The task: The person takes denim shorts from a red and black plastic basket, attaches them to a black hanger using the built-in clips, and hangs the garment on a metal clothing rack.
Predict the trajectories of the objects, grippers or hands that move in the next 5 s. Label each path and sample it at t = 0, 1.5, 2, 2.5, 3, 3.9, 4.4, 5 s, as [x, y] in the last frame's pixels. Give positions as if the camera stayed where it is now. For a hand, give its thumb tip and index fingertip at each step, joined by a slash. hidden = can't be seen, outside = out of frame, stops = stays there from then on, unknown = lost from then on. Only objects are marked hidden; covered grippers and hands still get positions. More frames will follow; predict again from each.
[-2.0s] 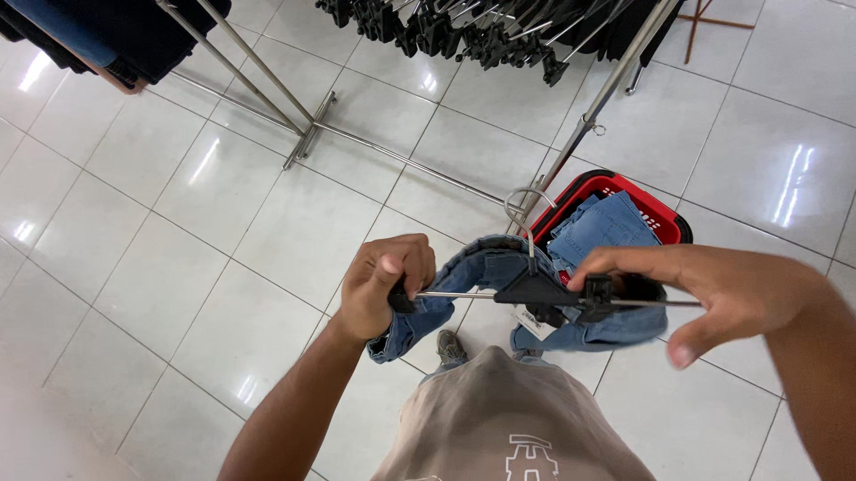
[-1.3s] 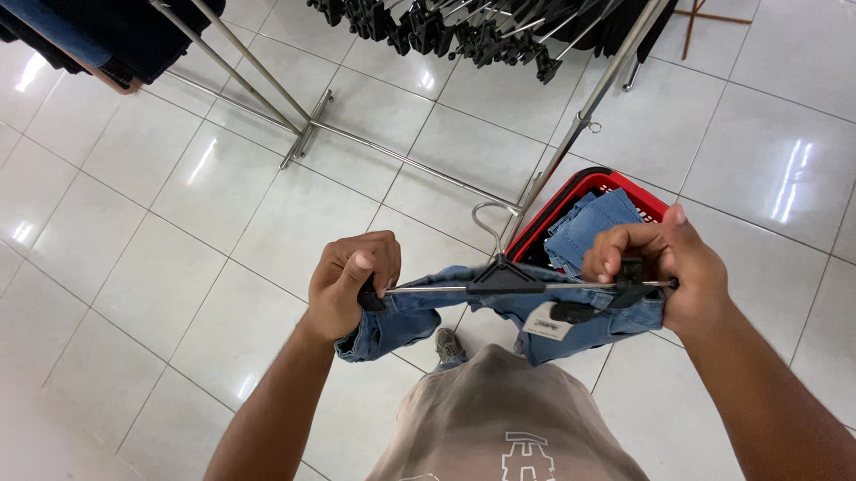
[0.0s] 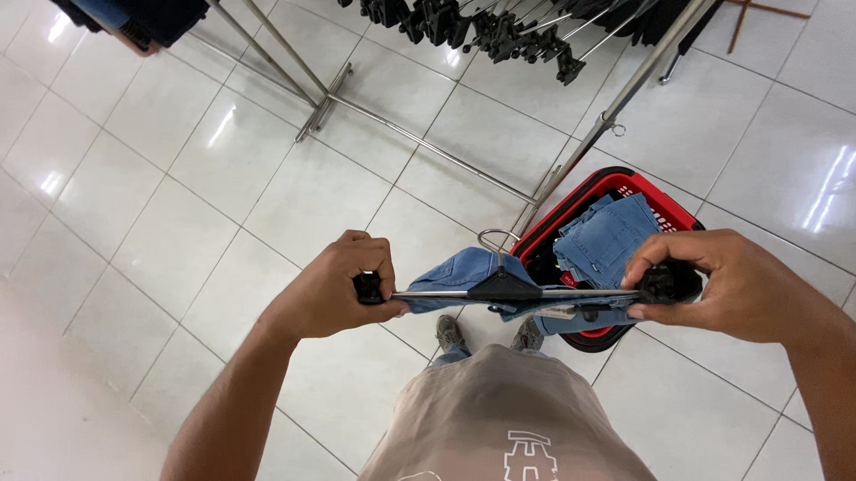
blue denim shorts with black security tag: [495, 291] [323, 235] [219, 239] [197, 142] outside outside outside outside
black clip hanger: [503, 286] [343, 206] [237, 196] [200, 114] outside outside outside outside
left hand: [408, 311]/[383, 298] [288, 291]/[222, 236] [176, 232]/[179, 241] [141, 138]/[149, 142] outside outside [183, 4]/[164, 3] [185, 46]/[176, 49]
right hand: [633, 320]/[629, 290] [351, 203]/[342, 195] [304, 163]/[283, 143] [245, 60]/[237, 50] outside outside outside [231, 19]/[239, 17]

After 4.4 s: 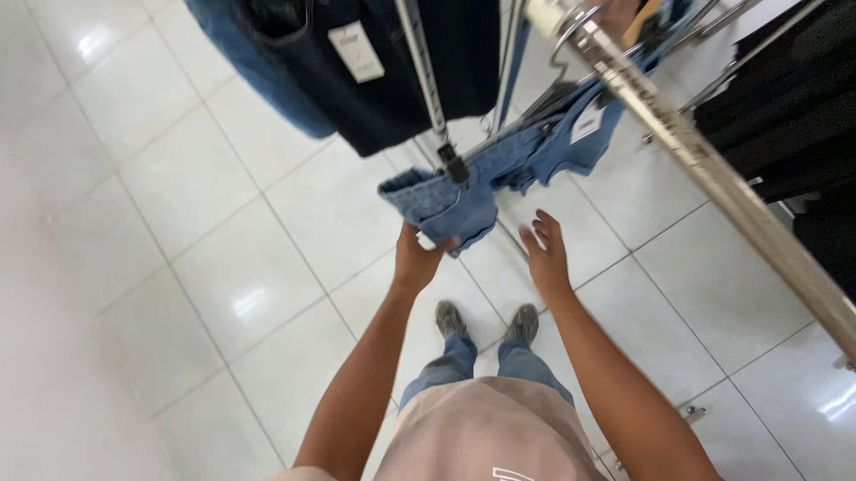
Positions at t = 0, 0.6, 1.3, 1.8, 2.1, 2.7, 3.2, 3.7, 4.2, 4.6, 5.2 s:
blue denim shorts with black security tag: [508, 163] [483, 173] [503, 198] [508, 200] [501, 206] [518, 241] [532, 251] [520, 236] [516, 231] stops
left hand: [454, 243]/[418, 205] [414, 251]/[400, 246] [412, 267]/[402, 270] [408, 274]/[396, 269] [395, 293]/[393, 297] [425, 346]/[430, 342] [453, 354]/[436, 357] [436, 334]/[426, 330] [422, 315]/[417, 314] [420, 314]/[413, 312] [434, 315]/[428, 308]
right hand: [526, 231]/[537, 218] [476, 221]/[479, 205] [514, 239]/[509, 243] [531, 278]/[553, 258] [519, 310]/[528, 282] [552, 333]/[547, 334] [551, 344]/[568, 344] [547, 302]/[546, 306] [540, 304]/[539, 302] [533, 311]/[539, 294] [498, 325]/[506, 314]

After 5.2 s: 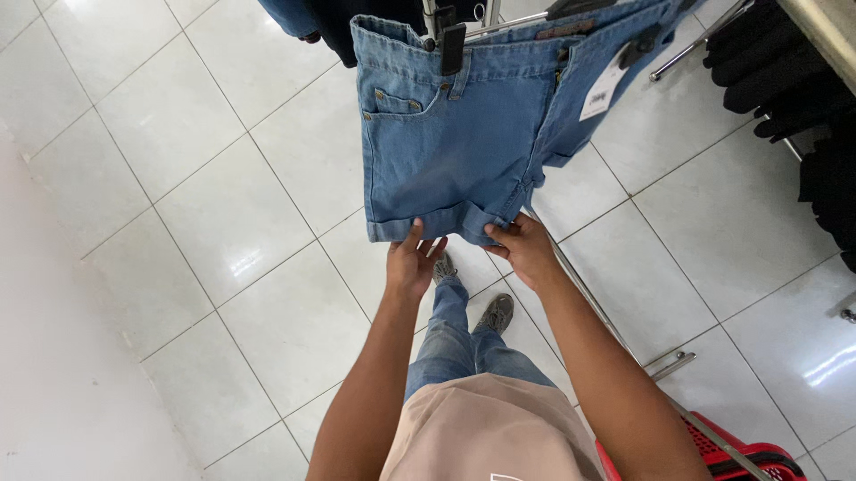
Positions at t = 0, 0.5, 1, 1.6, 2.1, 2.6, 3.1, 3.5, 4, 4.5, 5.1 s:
blue denim shorts with black security tag: [502, 120] [470, 102] [469, 103] [564, 130] [588, 148] [566, 141] [561, 137] [556, 125] [549, 127] [559, 125] [551, 144]
left hand: [415, 217]/[409, 213] [343, 186]/[339, 179] [337, 177]/[333, 168] [467, 218]/[467, 216] [519, 216]/[516, 217] [495, 210]/[498, 207] [492, 212]/[493, 191] [507, 243]/[497, 182] [483, 211]/[483, 194] [459, 208]/[479, 195] [487, 214]/[476, 199]
right hand: [482, 225]/[492, 215] [577, 170]/[627, 155] [534, 159]/[557, 118] [575, 242]/[584, 239] [655, 271]/[662, 275] [618, 265]/[635, 263] [630, 264]/[648, 263] [588, 273]/[622, 258] [575, 286]/[609, 254] [610, 290]/[610, 273] [598, 291]/[631, 283]

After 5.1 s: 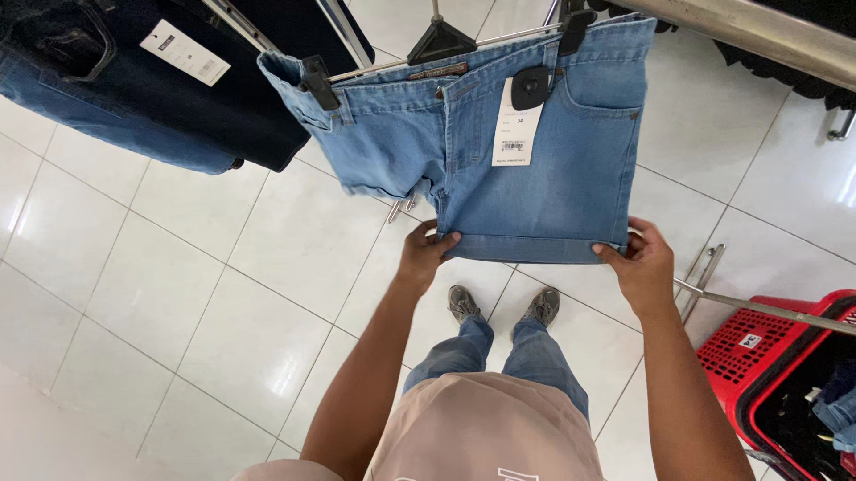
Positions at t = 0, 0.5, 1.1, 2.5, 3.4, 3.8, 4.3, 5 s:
blue denim shorts with black security tag: [481, 147] [468, 144] [481, 126] [483, 68] [375, 81] [402, 73] [380, 69] [380, 69]
black clip hanger: [441, 43] [441, 43] [441, 43] [457, 29] [351, 2] [376, 11] [353, 3] hidden
left hand: [461, 234]/[445, 225] [446, 224]/[439, 221] [454, 227]/[448, 220] [403, 135]/[376, 138] [314, 97]/[295, 128] [324, 145]/[297, 124] [415, 326]/[386, 282] [594, 308]/[592, 299]
right hand: [593, 249]/[618, 227] [571, 243]/[582, 241] [582, 221]/[627, 197] outside outside [570, 7]/outside [602, 368]/[600, 358] outside

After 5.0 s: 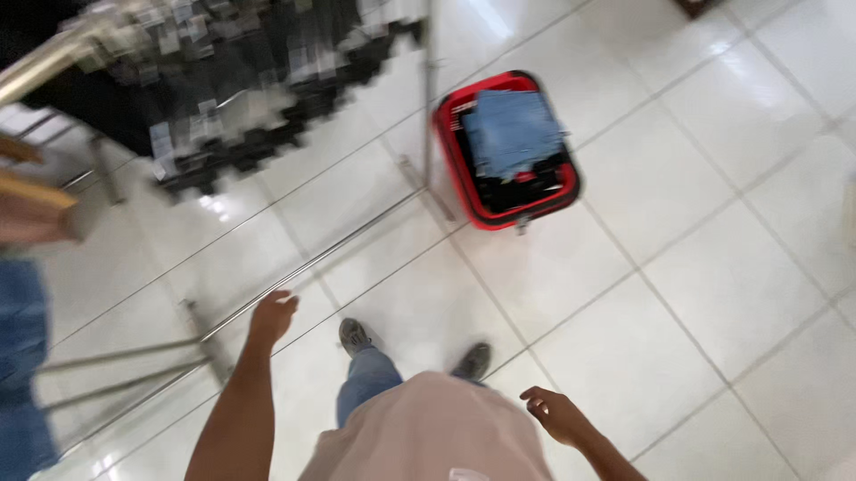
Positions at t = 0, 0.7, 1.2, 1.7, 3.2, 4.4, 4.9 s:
light blue denim shorts with white label: [512, 132] [512, 132] [514, 152] [528, 145] [604, 86] [593, 136] [592, 74]
left hand: [299, 302]/[300, 297] [494, 161]/[489, 167] [512, 131]/[494, 142] [542, 128]/[529, 124] [555, 96]/[542, 77] [611, 97]/[614, 98] [663, 77]/[649, 8]
right hand: [531, 405]/[521, 401] [594, 338]/[589, 339] [549, 230]/[544, 230] [583, 107]/[555, 143] [731, 66]/[689, 42] [681, 28]/outside [626, 84]/[630, 43]

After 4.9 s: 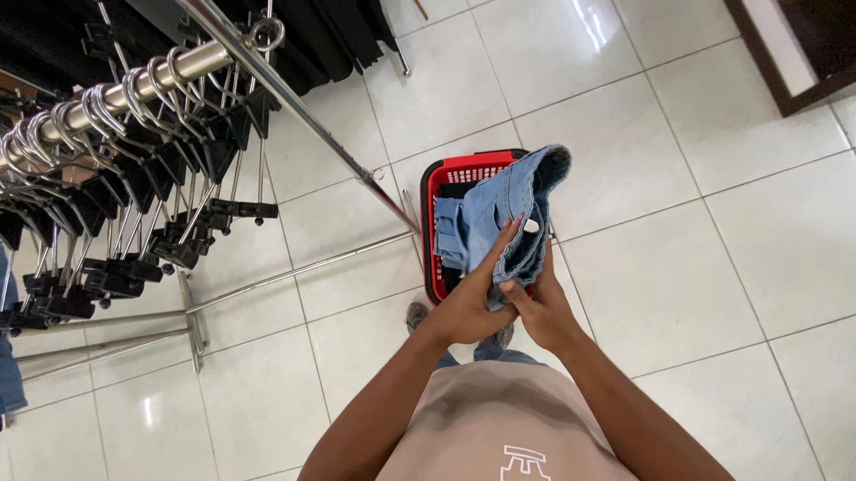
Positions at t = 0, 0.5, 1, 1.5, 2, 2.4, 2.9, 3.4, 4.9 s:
light blue denim shorts with white label: [511, 224] [507, 249] [493, 266] [476, 258] [478, 237] [481, 244] [479, 239] [491, 266] [486, 299]
left hand: [517, 302]/[520, 218] [415, 221]/[419, 214] [400, 258]/[409, 253] [412, 240]/[405, 239] [467, 245]/[464, 216] [465, 243]/[460, 233] [470, 251]/[470, 243] [467, 273]/[481, 263] [441, 318]/[451, 314]
right hand: [500, 277]/[534, 221] [625, 241]/[615, 240] [605, 250]/[592, 236] [553, 231]/[552, 236] [491, 240]/[485, 222] [501, 244]/[506, 243] [495, 249]/[500, 242] [502, 282]/[515, 274] [517, 335]/[508, 318]

